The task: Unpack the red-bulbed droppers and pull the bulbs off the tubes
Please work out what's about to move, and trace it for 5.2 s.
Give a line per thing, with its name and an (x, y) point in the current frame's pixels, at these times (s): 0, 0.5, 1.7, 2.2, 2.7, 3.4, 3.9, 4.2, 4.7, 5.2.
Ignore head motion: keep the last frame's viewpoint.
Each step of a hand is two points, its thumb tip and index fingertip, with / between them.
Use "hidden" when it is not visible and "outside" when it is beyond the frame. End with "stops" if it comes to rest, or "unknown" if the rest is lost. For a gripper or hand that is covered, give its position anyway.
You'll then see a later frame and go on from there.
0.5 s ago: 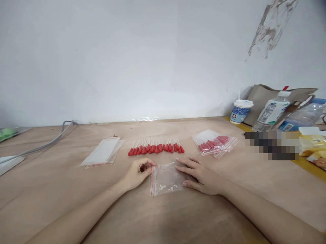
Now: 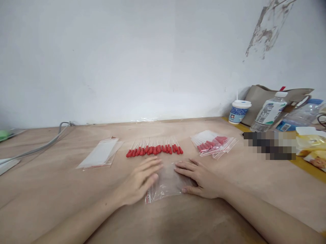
clear zip bag with red seal: (167, 182) (168, 182) (98, 153) stops
clear zip bag with red seal: (206, 143) (206, 143) (202, 150) (156, 186) (157, 182) (154, 184) (152, 185) (153, 185) (154, 185) (152, 182)
left hand: (155, 177)/(164, 168) (156, 176)/(152, 168) (103, 133)/(97, 128) (161, 204)/(165, 174) (160, 199)/(164, 175) (163, 185)/(169, 175) (164, 179)/(171, 180) (165, 179)/(166, 180) (164, 181)/(163, 184) (157, 173)/(161, 172)
right hand: (184, 192)/(174, 169) (202, 147)/(204, 146) (218, 140)/(222, 135) (164, 164)/(168, 159) (176, 181)/(177, 175) (175, 180)/(173, 183) (172, 182)/(171, 184) (174, 181)/(171, 185) (172, 181)/(172, 187) (172, 173)/(167, 172)

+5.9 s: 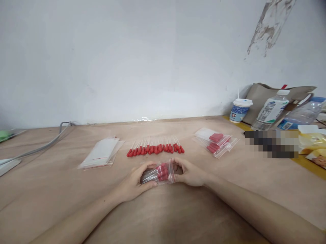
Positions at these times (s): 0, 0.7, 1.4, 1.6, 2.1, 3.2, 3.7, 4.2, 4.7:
bunch of red-bulbed droppers: hidden hidden (170, 169) (174, 172) (178, 169) (185, 145) stops
left hand: (156, 183)/(158, 165) (158, 181)/(160, 166) (159, 180)/(161, 171) (158, 180)/(161, 172) (159, 180)/(162, 172) (159, 181)/(162, 172) (158, 181)/(162, 172) (158, 181)/(161, 170) (158, 185)/(164, 168)
right hand: (168, 180)/(166, 169) (173, 179)/(171, 175) (173, 174)/(171, 168) (175, 186)/(170, 174) (180, 166)/(178, 163) (188, 147)/(180, 144) (183, 151)/(178, 145) (179, 163)/(179, 164) (172, 177)/(172, 173)

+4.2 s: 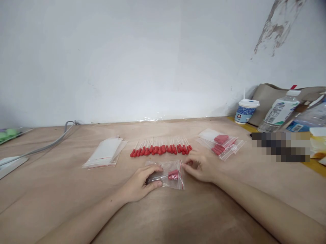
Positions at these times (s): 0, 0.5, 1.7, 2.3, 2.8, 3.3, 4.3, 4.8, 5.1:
clear zip bag with red seal: (166, 175) (166, 174) (162, 176) (160, 176) (157, 185) (156, 189) (106, 151) stops
clear zip bag with red seal: (215, 144) (215, 144) (215, 144) (215, 144) (215, 144) (214, 145) (172, 168) (153, 191) (153, 190)
bunch of red-bulbed droppers: (169, 176) (172, 174) (180, 145) (179, 145) (179, 145) (179, 145) hidden hidden hidden
left hand: (161, 182)/(165, 171) (161, 186)/(167, 168) (163, 197)/(174, 179) (164, 198)/(173, 178) (156, 173)/(161, 170) (154, 174)/(151, 177) (100, 144)/(100, 145) (124, 153)/(120, 147) unknown
right hand: (183, 165)/(183, 165) (176, 179)/(176, 174) (184, 144)/(176, 143) (182, 188)/(171, 172) (183, 179)/(176, 173) (219, 144)/(219, 138) (194, 163)/(194, 163) (180, 192)/(175, 187) (179, 198)/(171, 186)

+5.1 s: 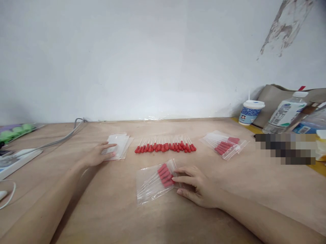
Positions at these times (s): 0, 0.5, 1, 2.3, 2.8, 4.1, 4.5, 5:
clear zip bag with red seal: (157, 182) (158, 181) (158, 182) (158, 181) (156, 175) (161, 170) stops
right hand: (181, 193)/(173, 181) (185, 171)/(181, 172) (176, 177)/(172, 176) (176, 179)/(176, 184) (178, 179)/(179, 178) (168, 172)/(169, 165) (169, 174)/(167, 170) (177, 171)/(173, 165)

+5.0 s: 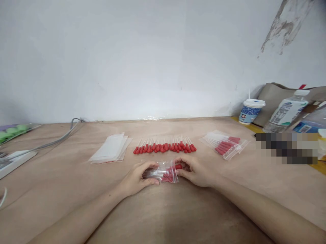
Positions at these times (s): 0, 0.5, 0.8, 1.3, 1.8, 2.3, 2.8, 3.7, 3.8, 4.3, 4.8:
bunch of red-bulbed droppers: (173, 167) (175, 166) (183, 159) (198, 140) (195, 144) stops
bunch of red-bulbed droppers: hidden (162, 175) (162, 175) (162, 175) (162, 175) (162, 175) (162, 175) (165, 177) (166, 176) (174, 172) (181, 170)
left hand: (159, 182)/(159, 167) (158, 181)/(158, 167) (158, 181)/(158, 168) (158, 181)/(158, 169) (159, 181)/(159, 170) (159, 181)/(158, 169) (158, 181)/(158, 169) (160, 185)/(166, 168) (160, 185)/(166, 168) (160, 188)/(167, 165) (160, 191)/(168, 169)
right hand: (177, 172)/(173, 167) (180, 170)/(179, 163) (190, 159)/(185, 153) (202, 142)/(196, 138) (197, 149)/(189, 142) (196, 147)/(192, 143) (197, 146)/(194, 141) (172, 186)/(172, 176) (174, 184)/(174, 176) (178, 182)/(177, 172) (186, 175)/(181, 170)

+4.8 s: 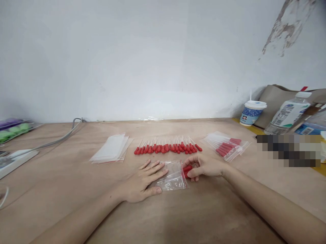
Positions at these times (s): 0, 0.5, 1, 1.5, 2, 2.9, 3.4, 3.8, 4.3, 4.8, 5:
clear zip bag with red seal: (169, 176) hidden hidden hidden hidden (168, 176) (166, 174) (164, 174) (157, 161) (112, 146) (112, 145)
zip bag of red-bulbed droppers: (222, 147) (222, 147) (222, 147) (222, 147) (222, 147) (222, 147) (222, 147) (219, 143) (223, 134) (169, 180) (168, 182)
bunch of red-bulbed droppers: (182, 171) (186, 171) (196, 162) (177, 135) (167, 145) (168, 145) (168, 145) (168, 145) hidden hidden hidden
right hand: (187, 176)/(182, 171) (188, 170)/(190, 167) (201, 161)/(198, 158) (179, 137)/(175, 135) (166, 146)/(166, 146) (184, 191)/(172, 173) (209, 148)/(209, 147) (219, 145)/(223, 145) (231, 137)/(230, 137) (175, 170)/(173, 171) (175, 168)/(170, 162)

